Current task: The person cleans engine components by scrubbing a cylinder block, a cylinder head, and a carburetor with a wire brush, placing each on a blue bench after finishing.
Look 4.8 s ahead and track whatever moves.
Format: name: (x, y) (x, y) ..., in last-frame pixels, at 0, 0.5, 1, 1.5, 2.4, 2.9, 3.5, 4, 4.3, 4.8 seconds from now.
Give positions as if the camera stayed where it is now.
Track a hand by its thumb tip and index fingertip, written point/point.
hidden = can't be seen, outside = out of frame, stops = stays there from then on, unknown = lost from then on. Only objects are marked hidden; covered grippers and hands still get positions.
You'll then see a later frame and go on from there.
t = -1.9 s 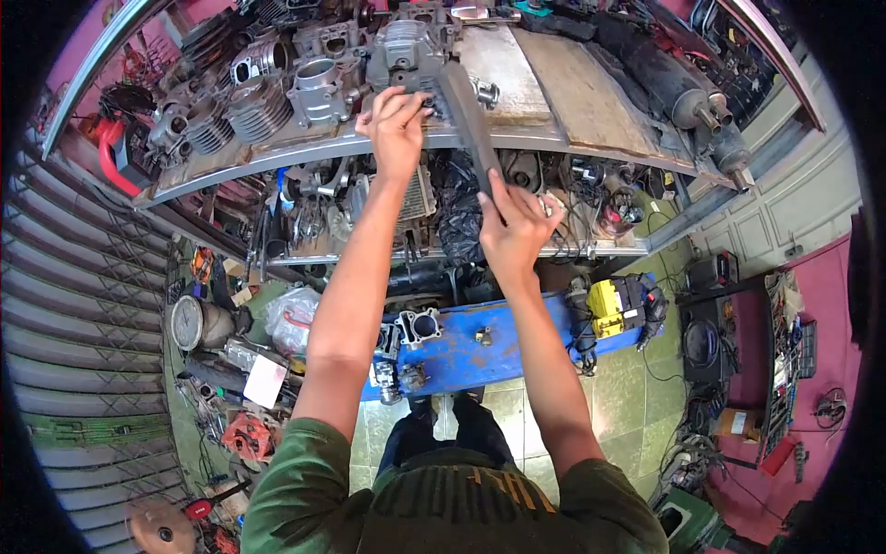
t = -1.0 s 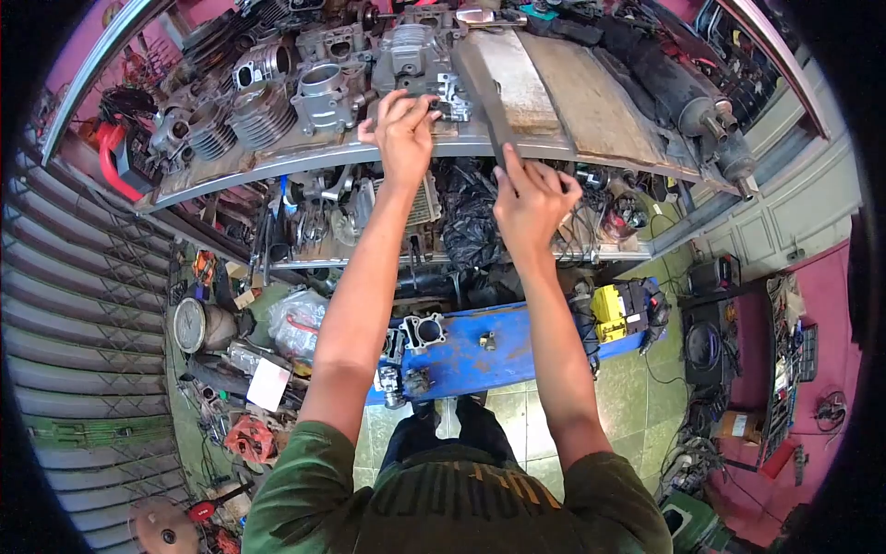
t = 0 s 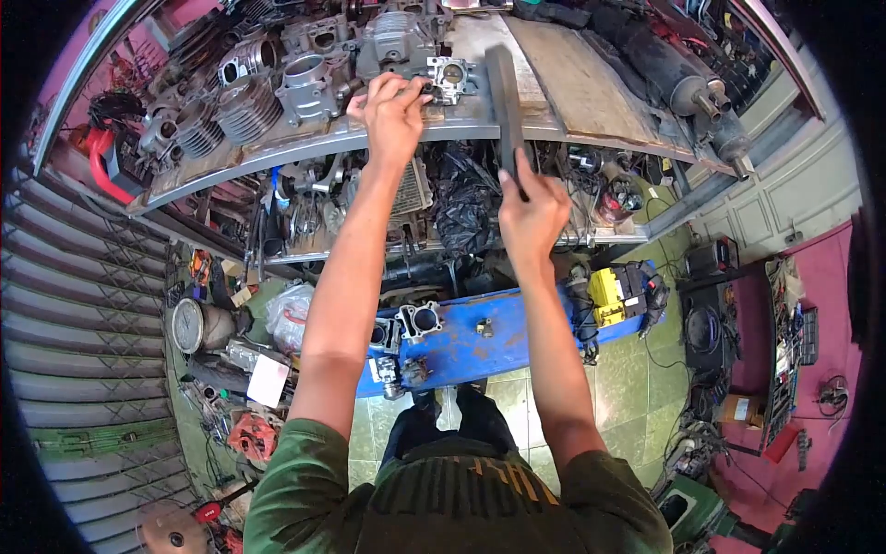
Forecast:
long dark wire brush: (508, 115) (492, 107) (493, 114) (492, 114) (473, 113) (460, 112) (460, 94) (485, 123) (484, 127) (496, 126)
small silver carburetor: (448, 79) (444, 85) (443, 81) (442, 80) (427, 85) (427, 93) (428, 90) (430, 86) (438, 87) (437, 85)
left hand: (426, 96)/(427, 82) (426, 101)/(432, 88) (443, 95)/(430, 91) (442, 74)/(421, 60) (422, 101)/(410, 79) stops
right hand: (500, 176)/(513, 152) (492, 171)/(502, 149) (501, 175)/(509, 149) (500, 176)/(509, 152) (483, 186)/(488, 156) (487, 185)/(488, 155) (482, 166)/(481, 138) (501, 198)/(508, 170) (484, 206)/(490, 179) (507, 200)/(518, 173)

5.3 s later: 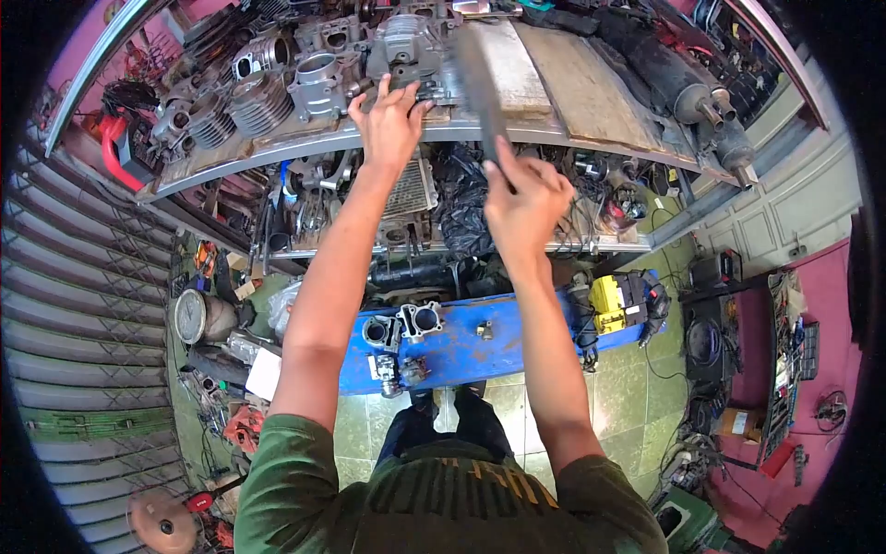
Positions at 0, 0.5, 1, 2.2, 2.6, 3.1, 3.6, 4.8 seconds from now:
long dark wire brush: (486, 100) (501, 134) (571, 65) (585, 84) stops
small silver carburetor: (442, 89) (448, 85) (451, 87) (443, 91) (411, 90) (397, 86) stops
left hand: (427, 104)/(418, 86) (426, 104)/(417, 87) (426, 106)/(415, 86) (433, 124)/(440, 91) (403, 109)/(407, 88) (387, 103)/(390, 89) (383, 102)/(387, 86) (425, 215)/(430, 205)
right hand: (491, 168)/(499, 141) (495, 201)/(506, 178) (576, 105)/(585, 91) (453, 109)/(450, 94) (420, 99)/(420, 94) (405, 99)/(405, 92) (401, 99)/(399, 91) (441, 219)/(436, 209)

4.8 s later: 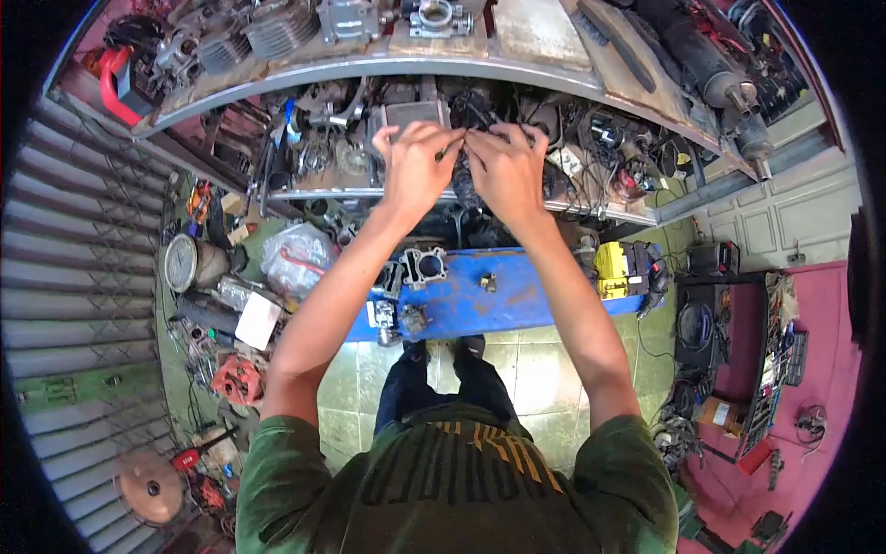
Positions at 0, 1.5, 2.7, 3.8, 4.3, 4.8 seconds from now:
silver cylinder block: (426, 266) (452, 258) (483, 250) outside outside (555, 0)
left hand: (457, 145)/(463, 136) (453, 289)/(452, 282) (471, 276)/(473, 246) (539, 33)/outside (532, 38)/(552, 5) outside
right hand: (472, 152)/(468, 141) (464, 280)/(463, 277) (488, 271)/(488, 241) (573, 34)/outside (579, 35)/(580, 16) outside

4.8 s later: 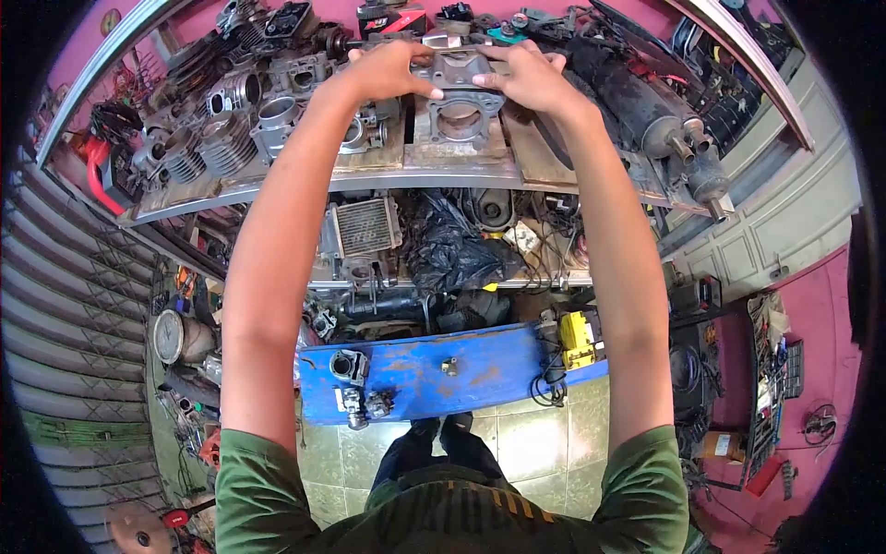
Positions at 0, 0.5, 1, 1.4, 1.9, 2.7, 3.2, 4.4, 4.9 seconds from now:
long dark wire brush: (550, 133) (550, 133) (550, 133) (537, 113) (542, 109) (406, 144) (429, 181) (457, 169) (423, 152)
silver cylinder block: (458, 94) (468, 78) (459, 91) (460, 96) (459, 97) (456, 91) (454, 96) (453, 98) (461, 96)
left hand: (439, 99)/(431, 51) (450, 100)/(441, 45) (441, 129)/(423, 69) stops
right hand: (473, 86)/(480, 48) (486, 104)/(490, 48) (539, 164)/(546, 134) (545, 153)/(551, 126) (549, 132)/(562, 122) (468, 205)/(470, 161) (478, 212)/(486, 166) (489, 195)/(499, 153) (464, 180)/(466, 136)

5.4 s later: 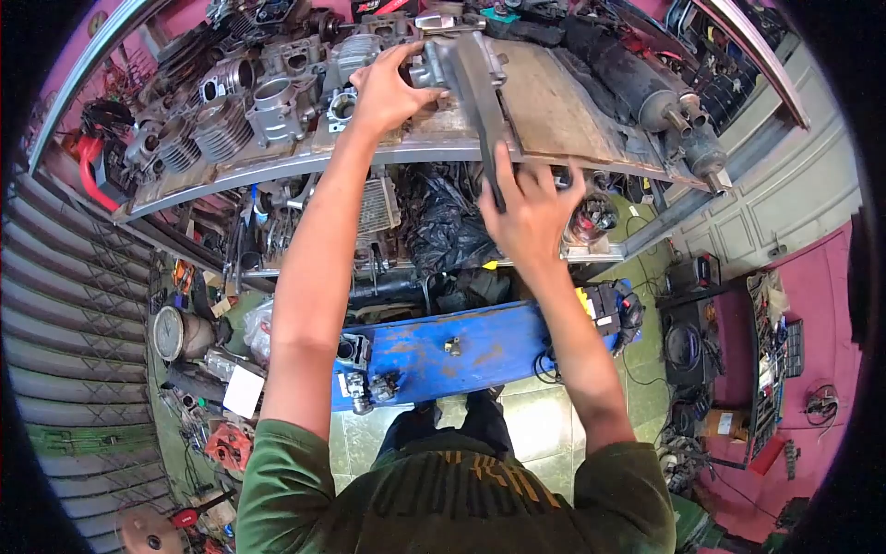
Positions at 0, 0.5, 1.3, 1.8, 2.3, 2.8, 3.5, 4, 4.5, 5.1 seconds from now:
long dark wire brush: (485, 114) (543, 124) (510, 130) (511, 138) (529, 130) (493, 64) (481, 48) (467, 61) (475, 67) (479, 112)
silver cylinder block: (460, 66) (460, 69) (464, 97) (458, 96) (461, 68) (450, 77) (447, 73) (439, 80) (446, 63) (452, 56)
left hand: (446, 98)/(418, 44) (444, 107)/(420, 50) (434, 122)/(444, 73) (457, 109)/(441, 80) (451, 100)/(453, 79) (451, 122)/(453, 102) (445, 119)/(416, 39) (435, 117)/(409, 76) (443, 100)/(418, 68) (443, 94)/(418, 64)
right hand: (493, 181)/(505, 141) (537, 185)/(556, 149) (510, 192)/(524, 154) (510, 207)/(526, 168) (526, 189)/(542, 155) (491, 122)/(506, 82) (481, 103)/(492, 71) (474, 124)/(481, 85) (480, 128)/(487, 93) (491, 167)/(492, 131)

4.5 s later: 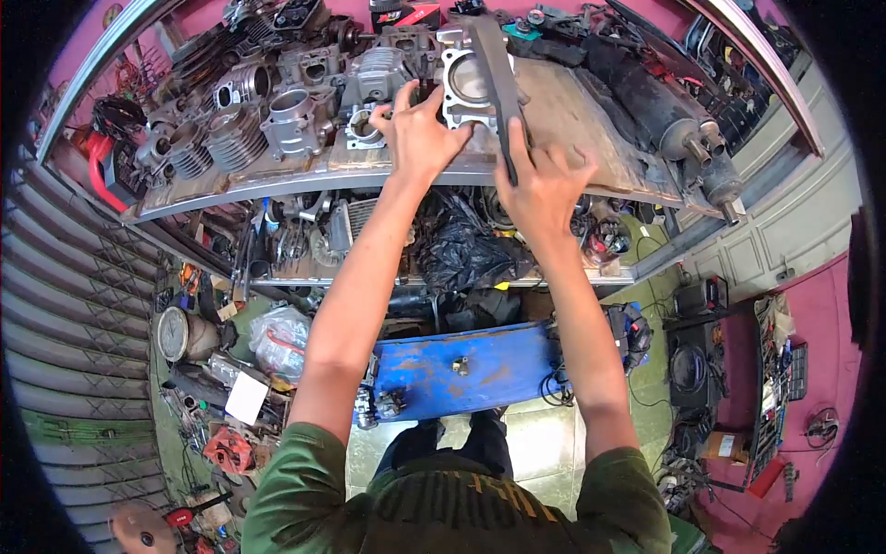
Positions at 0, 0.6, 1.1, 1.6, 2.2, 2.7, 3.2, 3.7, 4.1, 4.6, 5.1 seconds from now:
long dark wire brush: (503, 91) (505, 138) (502, 101) (502, 83) (510, 137) (510, 104) (521, 89) (532, 170) (508, 152) (517, 170) (550, 169)
silver cylinder block: (471, 83) (477, 76) (474, 77) (474, 76) (476, 76) (474, 78) (475, 79) (477, 82) (471, 101) (475, 89) (485, 78)
left hand: (467, 122)/(442, 87) (466, 116)/(442, 82) (469, 120)/(446, 87) (471, 112)/(447, 80) (467, 121)/(443, 89) (466, 121)/(441, 92) (466, 117)/(441, 87) (469, 120)/(441, 89) (475, 147)/(441, 104) (468, 108)/(444, 54) (484, 112)/(471, 52)
right hand: (505, 156)/(515, 120) (514, 196)/(518, 159) (508, 171)/(519, 130) (508, 140)/(514, 103) (513, 196)/(522, 159) (508, 168)/(522, 130) (514, 152)/(528, 117) (513, 225)/(535, 196) (496, 216)/(514, 181) (510, 237)/(531, 201) (538, 242)/(562, 204)

